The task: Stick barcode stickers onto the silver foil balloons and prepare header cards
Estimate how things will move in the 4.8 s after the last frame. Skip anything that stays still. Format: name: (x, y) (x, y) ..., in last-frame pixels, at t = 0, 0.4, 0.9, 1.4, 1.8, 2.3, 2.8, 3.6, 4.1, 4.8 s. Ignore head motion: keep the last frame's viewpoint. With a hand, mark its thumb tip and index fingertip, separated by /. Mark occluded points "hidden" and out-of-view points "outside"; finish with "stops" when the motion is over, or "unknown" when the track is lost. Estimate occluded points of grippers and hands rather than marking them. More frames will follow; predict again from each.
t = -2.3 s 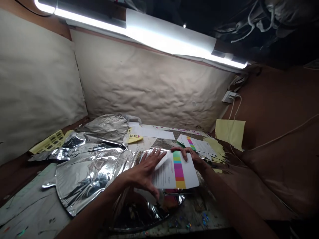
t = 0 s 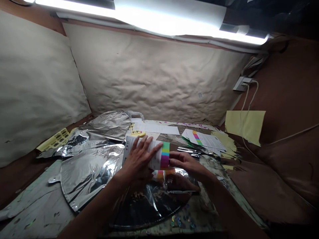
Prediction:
white packaging sleeve with rainbow stripe: (149, 154) (146, 163) (158, 173) (154, 172) (153, 172) (157, 165) (151, 157) (152, 154) (157, 181) (160, 192)
folded silver foil balloon: (182, 182) (189, 196) (190, 175) (178, 168) (179, 167) (183, 163) (172, 152) hidden hidden hidden
left hand: (152, 169)/(161, 144) (143, 181)/(151, 149) (152, 196)/(162, 158) (153, 195)/(158, 157) (157, 194)/(159, 157) (158, 186)/(164, 150) (159, 176)/(157, 142) (164, 170)/(164, 143) (167, 167)/(169, 161) (159, 160)/(158, 159)
right hand: (172, 164)/(164, 158) (197, 217)/(187, 192) (203, 185)/(192, 173) (177, 171)/(168, 163) (186, 175)/(178, 161) (191, 159)/(187, 160) (175, 153)/(174, 160) (164, 160)/(162, 164) (171, 161)/(169, 160) (165, 158)/(166, 157)

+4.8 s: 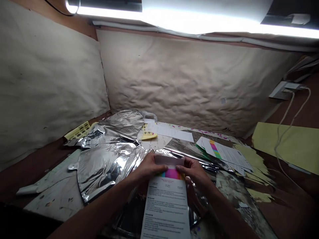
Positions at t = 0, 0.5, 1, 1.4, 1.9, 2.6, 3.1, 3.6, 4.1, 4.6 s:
white packaging sleeve with rainbow stripe: (167, 202) (167, 201) (173, 208) (176, 215) (177, 227) (176, 223) (175, 204) (179, 202) (179, 205) (179, 194)
left hand: (169, 167)/(168, 165) (165, 165)/(165, 158) (161, 169)/(165, 167) (159, 174)/(169, 169) (164, 185)/(171, 183) (163, 189)/(164, 177) (177, 168)/(173, 167) (188, 178)/(185, 179) (188, 177)/(185, 177) (181, 162)/(181, 165)
right hand: (176, 166)/(177, 165) (169, 184)/(164, 175) (172, 193)/(166, 180) (173, 190)/(170, 185) (174, 190)/(171, 191) (174, 183)/(173, 175) (186, 176)/(189, 174) (193, 177)/(189, 175) (195, 171)/(187, 170) (205, 156)/(193, 157)

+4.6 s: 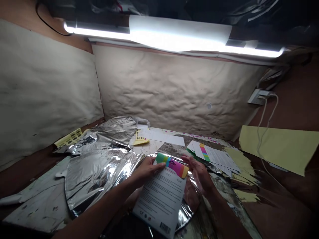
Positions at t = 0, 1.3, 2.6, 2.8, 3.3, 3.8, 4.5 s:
white packaging sleeve with rainbow stripe: (162, 194) (128, 134) stops
stack of rainbow-striped header cards: (212, 155) (214, 155) (209, 144) (197, 136) (138, 126) (140, 132) (140, 132)
large silver foil balloon: (90, 141) (90, 141) (90, 141) (90, 141) (90, 141) (90, 141) (99, 144)
left hand: (167, 163)/(168, 167) (155, 151)/(159, 153) (162, 156)/(165, 160) (164, 157)/(166, 161) (162, 160)/(164, 159) (156, 161)/(160, 169) (94, 121)/(90, 120)
right hand: (189, 157)/(181, 159) (190, 151)/(190, 146) (201, 146)/(200, 143) (193, 139)/(189, 134) (135, 132)/(135, 128) unknown

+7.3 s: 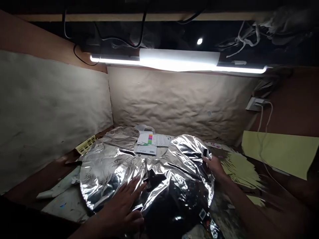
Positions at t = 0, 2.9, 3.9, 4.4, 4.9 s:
large silver foil balloon: (177, 179) (184, 169) (193, 172) stops
small silver foil balloon: hidden hidden outside outside (253, 161)
left hand: (140, 220)/(146, 185) (183, 143)/(182, 135) outside outside/(303, 236) (241, 160)/(235, 167)
right hand: (202, 156)/(203, 159) outside outside outside (316, 215)/(302, 200)

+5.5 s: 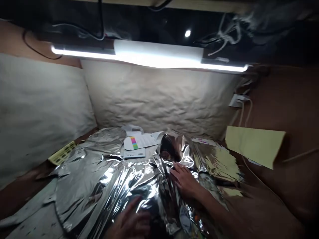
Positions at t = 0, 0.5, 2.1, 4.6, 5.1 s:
large silver foil balloon: (167, 176) (156, 187) (157, 189) (171, 194) (172, 208)
left hand: (138, 209)/(140, 198) (122, 187)/(117, 173) (122, 201)/(119, 202) (139, 227)/(148, 221) (141, 229)/(150, 226)
right hand: (172, 179)/(169, 167) (152, 190)/(150, 177) outside/(137, 204) unknown

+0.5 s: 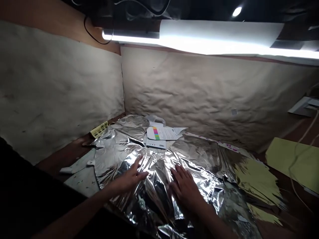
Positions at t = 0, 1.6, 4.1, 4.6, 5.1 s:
large silver foil balloon: (182, 183) (187, 186) (203, 196) (199, 210) (202, 223)
left hand: (148, 172)/(142, 157) (149, 185)/(145, 184) (162, 213)/(171, 211) (162, 215)/(170, 215) (172, 192)/(172, 193)
right hand: (172, 183)/(171, 170) (147, 238)/(161, 192) unknown

